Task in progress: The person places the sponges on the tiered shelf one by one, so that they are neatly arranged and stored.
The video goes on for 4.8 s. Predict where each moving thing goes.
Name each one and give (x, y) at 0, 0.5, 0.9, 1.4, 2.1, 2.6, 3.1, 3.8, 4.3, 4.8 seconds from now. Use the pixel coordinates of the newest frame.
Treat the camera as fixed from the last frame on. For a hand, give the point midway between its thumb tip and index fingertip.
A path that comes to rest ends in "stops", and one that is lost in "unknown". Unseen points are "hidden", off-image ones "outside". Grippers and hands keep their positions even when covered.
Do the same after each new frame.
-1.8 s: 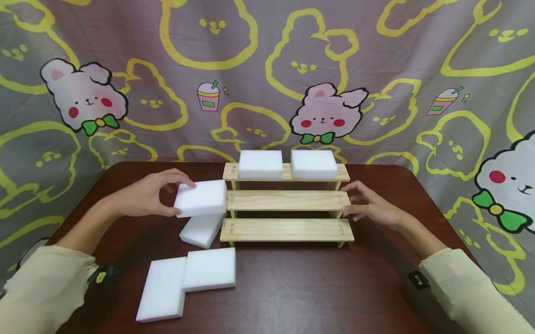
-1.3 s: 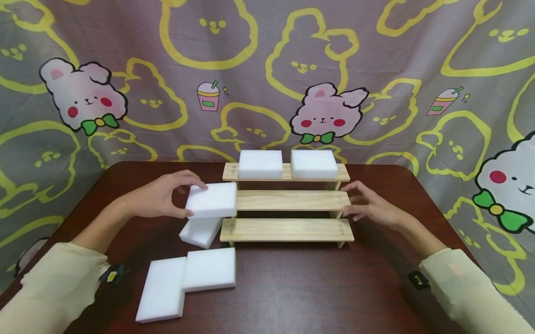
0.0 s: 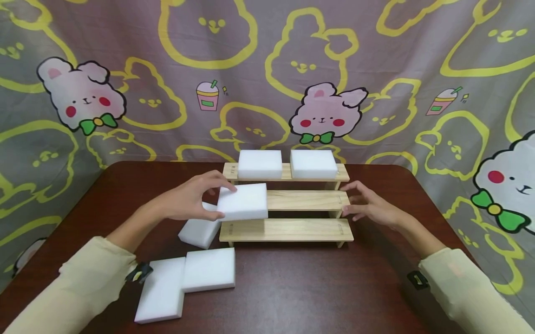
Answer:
white rectangular sponge: (243, 201) (251, 203) (253, 205) (259, 203) (271, 200) (288, 202) (299, 205) (312, 204) (317, 203) (317, 204)
left hand: (229, 204) (238, 205) (240, 206) (246, 205) (257, 203) (272, 206) (283, 209) (297, 208) (302, 207) (302, 209)

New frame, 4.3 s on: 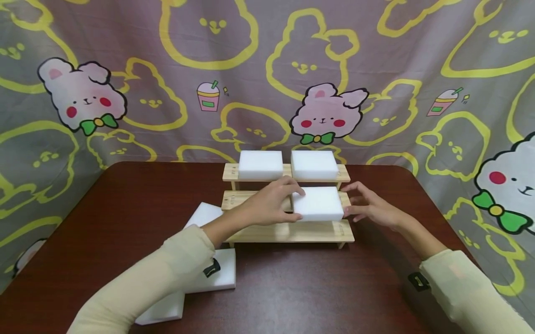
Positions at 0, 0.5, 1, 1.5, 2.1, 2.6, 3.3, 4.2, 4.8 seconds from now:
left hand: (302, 208) (303, 209) (303, 205) (303, 201) (303, 200) (304, 199) (304, 197) (257, 200) (211, 211)

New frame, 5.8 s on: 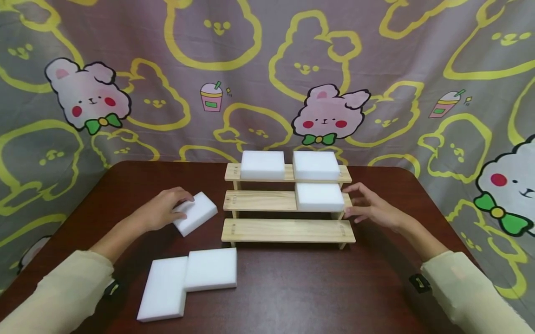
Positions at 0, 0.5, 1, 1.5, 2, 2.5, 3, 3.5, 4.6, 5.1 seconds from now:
white rectangular sponge: (195, 213) (195, 212) (191, 211) (192, 210) (191, 207) (190, 197) (189, 195) (190, 195) (203, 200) (218, 201)
left hand: (191, 211) (189, 218) (181, 219) (180, 218) (181, 213) (177, 202) (175, 200) (178, 198) (189, 204) (203, 206)

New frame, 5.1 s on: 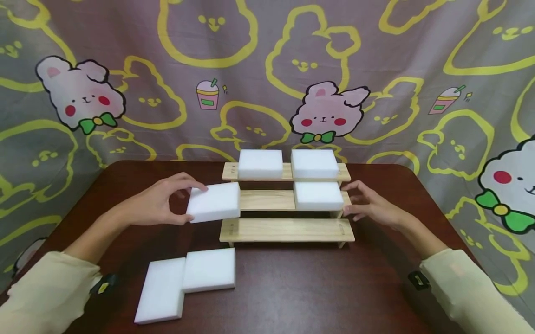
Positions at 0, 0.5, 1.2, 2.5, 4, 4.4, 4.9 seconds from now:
white rectangular sponge: (215, 201) (233, 203) (249, 203) (261, 201) stops
left hand: (200, 207) (216, 208) (231, 207) (245, 205) stops

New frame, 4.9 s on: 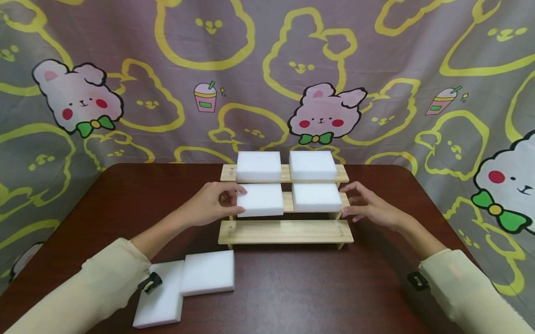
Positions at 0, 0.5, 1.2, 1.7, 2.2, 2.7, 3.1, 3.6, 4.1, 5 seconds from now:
white rectangular sponge: (160, 295) (160, 295) (160, 295) (160, 295) (160, 295) (160, 291) (166, 266) (170, 243) (168, 230) (172, 226)
white rectangular sponge: (208, 272) (208, 272) (208, 272) (208, 272) (208, 272) (208, 272) (214, 264) (212, 254) (208, 257) (208, 257)
left hand: (243, 204) (244, 203) (245, 201) (232, 203) (192, 246) (176, 258) (173, 241) (167, 225) (159, 215) (160, 227)

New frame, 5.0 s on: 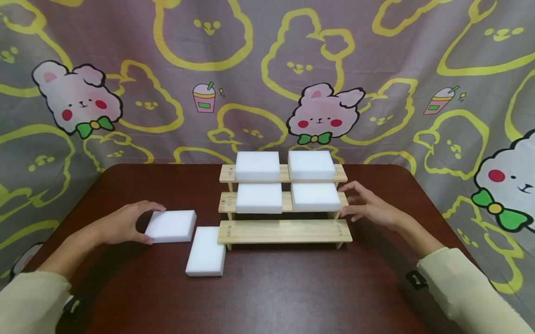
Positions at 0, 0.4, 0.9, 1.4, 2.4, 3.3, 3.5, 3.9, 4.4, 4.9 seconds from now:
white rectangular sponge: (171, 226) (169, 224) (171, 218) (177, 218) (183, 218) (189, 225) (191, 230) (201, 235) (213, 236) (226, 240)
left hand: (159, 227) (158, 225) (160, 220) (164, 220) (170, 219) (176, 227) (179, 230) (189, 235) (200, 234) (213, 237)

